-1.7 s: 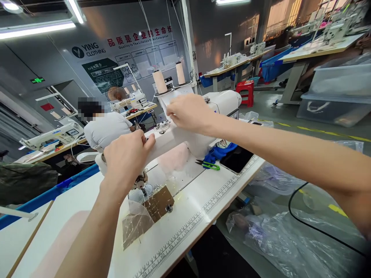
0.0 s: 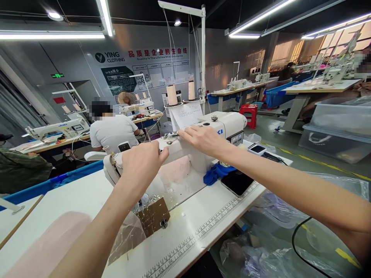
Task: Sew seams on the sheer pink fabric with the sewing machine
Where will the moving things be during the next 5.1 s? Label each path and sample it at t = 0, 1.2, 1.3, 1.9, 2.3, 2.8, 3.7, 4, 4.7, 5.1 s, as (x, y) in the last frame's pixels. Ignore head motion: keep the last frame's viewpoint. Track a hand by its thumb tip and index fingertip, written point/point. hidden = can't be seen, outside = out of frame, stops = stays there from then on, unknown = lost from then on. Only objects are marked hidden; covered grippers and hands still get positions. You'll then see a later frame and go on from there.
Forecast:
green thread snips: (177, 134) (199, 196) stops
metal bobbin case: (164, 224) (164, 224) (162, 225) (148, 237) (154, 218) (156, 210) (160, 211) (160, 212) (159, 213) (154, 212)
left hand: (163, 149)/(154, 160) (148, 207)/(139, 227) (145, 205)/(138, 225) (141, 203)/(142, 221) (140, 204)/(138, 224) (141, 208)/(149, 224) (147, 216)/(148, 206) (148, 216)/(149, 204) (150, 220)/(153, 205) (148, 218)/(154, 206)
right hand: (190, 134)/(182, 134) (160, 233)/(155, 230) (160, 228)/(153, 223) (138, 244)/(132, 238) (146, 221)/(141, 205) (149, 217)/(144, 208) (157, 212)/(145, 208) (156, 212)/(150, 212) (155, 210)/(152, 215) (156, 216)/(159, 228)

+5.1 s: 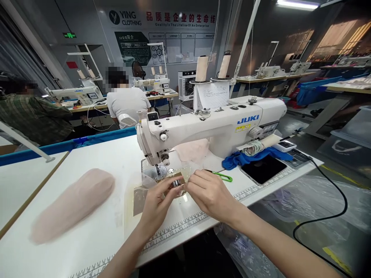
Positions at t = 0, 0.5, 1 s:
metal bobbin case: (176, 183) (176, 182) (185, 189)
left hand: (179, 185)/(183, 177) (179, 184)/(182, 175) (185, 192)/(186, 184)
right hand: (189, 185)/(190, 196) (198, 184)/(193, 190) (200, 179)/(197, 184)

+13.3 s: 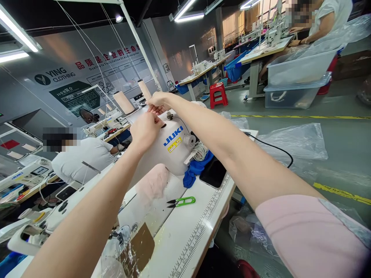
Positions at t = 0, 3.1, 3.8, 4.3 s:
single sheer pink fabric piece: (113, 261) (113, 261) outside outside
right hand: (146, 103)/(148, 113) (142, 263)/(145, 267) (144, 270)/(139, 272) outside

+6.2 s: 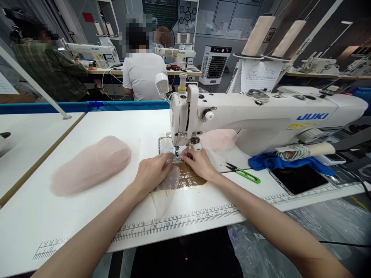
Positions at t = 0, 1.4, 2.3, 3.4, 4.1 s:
left hand: (170, 161)/(172, 157) (177, 170)/(178, 165) stops
right hand: (182, 155)/(181, 159) (185, 149)/(184, 150) (188, 147)/(187, 149) (196, 143)/(193, 144) (199, 139)/(198, 142)

